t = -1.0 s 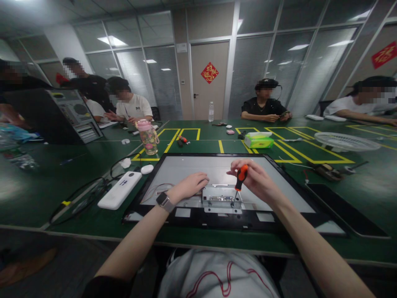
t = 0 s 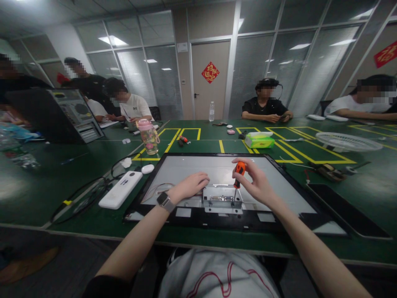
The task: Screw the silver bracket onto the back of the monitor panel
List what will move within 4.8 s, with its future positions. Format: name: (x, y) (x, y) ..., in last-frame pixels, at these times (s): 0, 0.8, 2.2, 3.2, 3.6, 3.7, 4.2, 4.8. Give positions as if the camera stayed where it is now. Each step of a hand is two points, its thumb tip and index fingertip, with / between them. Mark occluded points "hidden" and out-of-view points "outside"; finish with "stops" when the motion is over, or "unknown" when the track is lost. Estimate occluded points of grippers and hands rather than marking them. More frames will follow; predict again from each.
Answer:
orange and black screwdriver: (238, 180) (226, 181) (255, 163) (266, 182) (270, 189) (270, 189) (270, 189) (275, 191)
left hand: (208, 181)/(211, 183) (208, 181)/(211, 185) (208, 181)/(211, 183) (210, 194)/(211, 183) (207, 205)/(209, 186) stops
right hand: (234, 174)/(232, 164) (227, 173)/(230, 166) (248, 160)/(255, 157) (245, 197)/(241, 186) (239, 205)/(234, 187) (239, 204)/(234, 187) (238, 204)/(234, 188) (277, 195)/(280, 196)

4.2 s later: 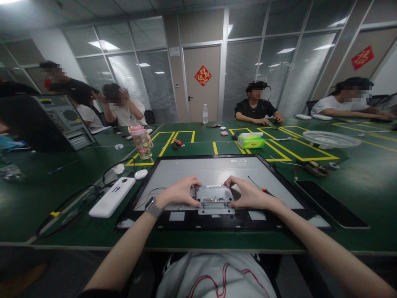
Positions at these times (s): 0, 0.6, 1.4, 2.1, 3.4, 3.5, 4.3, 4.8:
orange and black screwdriver: (261, 188) (266, 190) (234, 176) (229, 181) (231, 182) (231, 185) (233, 186) (232, 183)
left hand: (201, 207)/(203, 189) (201, 208)/(203, 189) (201, 208)/(203, 189) (201, 208)/(203, 188) (196, 186)/(194, 188) stops
right hand: (231, 205)/(227, 189) (267, 194)/(270, 195) (234, 168)/(238, 160) (230, 177)/(226, 167) (238, 169)/(230, 165) (238, 172)/(231, 171) (239, 173)/(234, 171) (239, 170)/(231, 168)

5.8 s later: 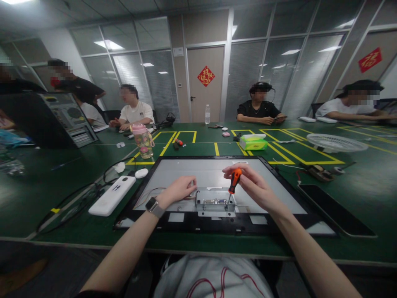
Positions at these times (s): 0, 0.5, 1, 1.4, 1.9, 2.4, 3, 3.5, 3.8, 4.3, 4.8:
orange and black screwdriver: (233, 186) (233, 186) (234, 184) (235, 184) (237, 184) (236, 184) (239, 183) (243, 185) (263, 187) (274, 195) hidden
left hand: (196, 187)/(195, 188) (196, 187)/(195, 189) (196, 187)/(195, 189) (196, 187)/(195, 189) (196, 187)/(195, 189) (196, 187)/(195, 189) (196, 187)/(195, 189) (196, 187)/(195, 189) (196, 187)/(195, 189) (196, 186)/(195, 189) (201, 194)/(202, 187)
right hand: (239, 178)/(231, 170) (232, 182)/(231, 169) (233, 184)/(231, 166) (235, 182)/(233, 165) (235, 182)/(233, 166) (235, 183)/(235, 167) (236, 183)/(237, 167) (242, 180)/(244, 171) (263, 184)/(268, 178) (274, 198)/(283, 205) (237, 208)/(230, 194)

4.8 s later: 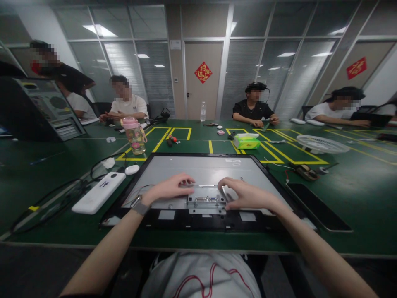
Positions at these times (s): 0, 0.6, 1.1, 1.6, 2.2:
silver metal bracket: (207, 199) (207, 200) (207, 190) (206, 190) (208, 199)
left hand: (193, 192)/(194, 185) (191, 207)/(196, 187) (192, 197)/(197, 179) (193, 195)/(197, 180) (192, 206)/(195, 187)
right hand: (228, 206)/(221, 192) (226, 204)/(223, 190) (225, 193)/(227, 184) (223, 194)/(223, 185) (227, 204)/(226, 190)

